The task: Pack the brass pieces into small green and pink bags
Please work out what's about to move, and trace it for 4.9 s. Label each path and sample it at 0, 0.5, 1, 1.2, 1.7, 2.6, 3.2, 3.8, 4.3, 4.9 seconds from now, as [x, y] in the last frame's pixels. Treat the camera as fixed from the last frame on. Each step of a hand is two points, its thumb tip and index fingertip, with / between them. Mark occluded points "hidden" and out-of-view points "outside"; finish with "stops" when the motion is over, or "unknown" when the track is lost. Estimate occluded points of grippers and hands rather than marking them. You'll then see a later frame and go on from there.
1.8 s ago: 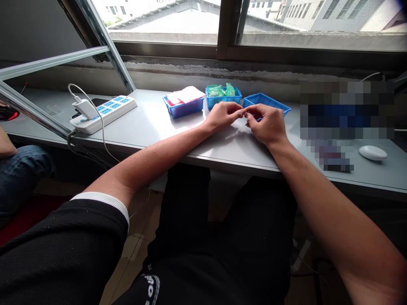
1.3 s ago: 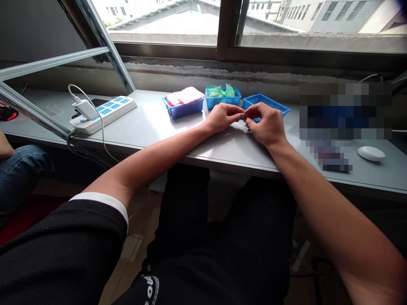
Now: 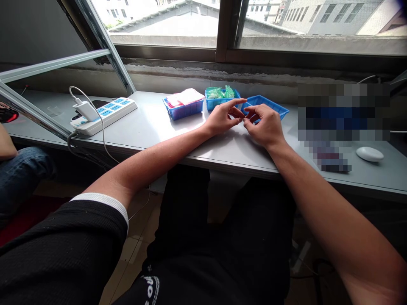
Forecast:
small brass piece: [244, 118] [243, 116] [246, 114] [257, 104] hidden hidden hidden hidden hidden hidden
small brass piece: hidden hidden hidden [247, 127] [244, 126] [244, 115] stops
left hand: [238, 123]/[248, 102] [242, 116]/[245, 112] [246, 120]/[246, 108] [248, 127]/[251, 115] [239, 129]/[246, 129] [243, 119]/[248, 105] [246, 116]/[249, 112] [242, 114]/[247, 112] [251, 116]/[248, 114] [242, 118]/[246, 105]
right hand: [244, 122]/[241, 116] [245, 119]/[244, 119] [247, 118]/[241, 115] [260, 108]/[254, 106] [254, 113]/[246, 112] [244, 117]/[245, 114] [245, 115]/[246, 113] [246, 114]/[243, 113] [247, 119]/[242, 117] [247, 120]/[241, 113]

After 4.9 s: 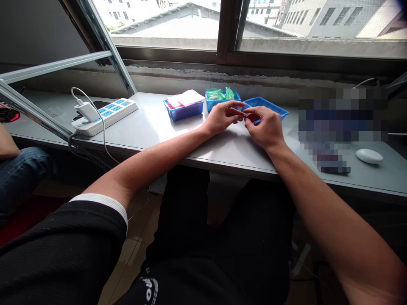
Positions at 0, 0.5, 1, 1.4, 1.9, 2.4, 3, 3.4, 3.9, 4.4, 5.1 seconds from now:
small brass piece: [245, 116] [243, 119] [242, 118] [245, 117] [242, 118] [243, 116] [243, 118] [243, 117] [253, 104] hidden hidden
left hand: [242, 120]/[246, 107] [245, 121]/[247, 116] [241, 124]/[245, 109] [249, 117]/[246, 115] [240, 121]/[244, 117] [240, 121]/[243, 111] [248, 117]/[245, 119] [242, 120]/[246, 115] [246, 118]/[248, 110] [243, 131]/[246, 119] [242, 133]/[252, 118]
right hand: [247, 121]/[241, 115] [246, 123]/[242, 121] [245, 124]/[242, 119] [247, 121]/[243, 119] [245, 119]/[243, 120] [245, 124]/[239, 118] [244, 122]/[243, 120] [246, 121]/[245, 119] [255, 109]/[257, 110] [260, 115]/[255, 112] [262, 118]/[257, 114]

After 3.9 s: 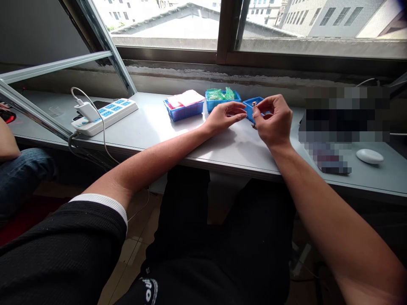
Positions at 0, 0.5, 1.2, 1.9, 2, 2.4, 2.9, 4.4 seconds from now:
left hand: [246, 118]/[248, 110] [243, 131]/[247, 119] [242, 133]/[253, 118] [248, 135]/[256, 134] [245, 132]/[253, 133] [243, 132]/[254, 123] [245, 131]/[253, 134] [240, 126]/[243, 120]
right hand: [256, 109]/[257, 110] [260, 115]/[256, 112] [263, 118]/[258, 114] [262, 117]/[258, 115] [263, 115]/[258, 115] [271, 109]/[264, 109] [269, 110]/[264, 110] [243, 127]/[237, 125]

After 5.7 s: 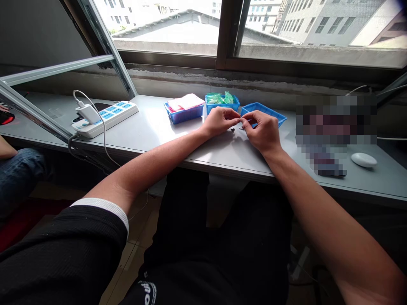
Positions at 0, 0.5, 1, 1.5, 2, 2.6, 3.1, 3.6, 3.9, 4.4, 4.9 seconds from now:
small brass piece: [232, 130] [232, 130] [232, 130] [232, 130] [232, 130] [232, 130] [232, 130] [234, 127] [240, 118] [240, 122] [245, 117]
left hand: [239, 121]/[241, 120] [238, 125]/[243, 123] [249, 117]/[241, 117] [240, 122]/[244, 119] [248, 117]/[245, 111] [240, 124]/[245, 116] [238, 121]/[242, 112] [232, 127]/[239, 121] [238, 121]/[243, 107] [238, 124]/[244, 110] [242, 116]/[243, 111]
right hand: [243, 121]/[239, 122] [246, 123]/[242, 126] [246, 121]/[241, 119] [245, 122]/[243, 122] [249, 121]/[241, 118] [245, 123]/[243, 123] [250, 119]/[249, 118] [254, 119]/[249, 119] [245, 125]/[238, 124] [244, 126]/[239, 127] [247, 122]/[240, 118]

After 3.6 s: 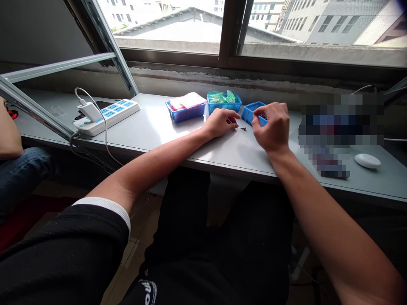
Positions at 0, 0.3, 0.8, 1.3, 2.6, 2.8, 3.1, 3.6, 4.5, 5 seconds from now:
small brass piece: [236, 126] [243, 118] [243, 121] [247, 116] [244, 120] [246, 119] [248, 118] [244, 120] [245, 118] hidden
left hand: [233, 127]/[241, 120] [240, 121]/[245, 106] [239, 123]/[246, 110] [244, 116]/[245, 110] [238, 124]/[249, 108] [239, 121]/[247, 102] [249, 118]/[246, 116] [240, 122]/[245, 120] [248, 108]/[243, 121] [239, 124]/[244, 119]
right hand: [256, 118]/[252, 118] [247, 124]/[240, 123] [246, 125]/[241, 126] [249, 121]/[242, 118] [247, 126]/[244, 124] [249, 125]/[241, 119] [250, 121]/[247, 120] [247, 124]/[244, 124] [247, 122]/[247, 122] [244, 124]/[239, 120]

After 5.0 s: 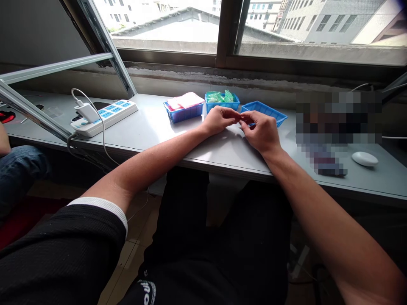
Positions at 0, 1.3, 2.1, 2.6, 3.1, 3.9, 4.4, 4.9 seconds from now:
left hand: [238, 123]/[242, 118] [239, 124]/[244, 119] [249, 124]/[245, 121] [242, 124]/[245, 117] [246, 121]/[244, 123] [236, 123]/[245, 118] [237, 133]/[247, 129] [237, 124]/[240, 121]
right hand: [243, 123]/[237, 120] [243, 122]/[241, 124] [244, 125]/[240, 124] [245, 126]/[240, 123] [246, 123]/[242, 122] [244, 126]/[242, 124] [264, 114]/[261, 105] [247, 121]/[239, 118]

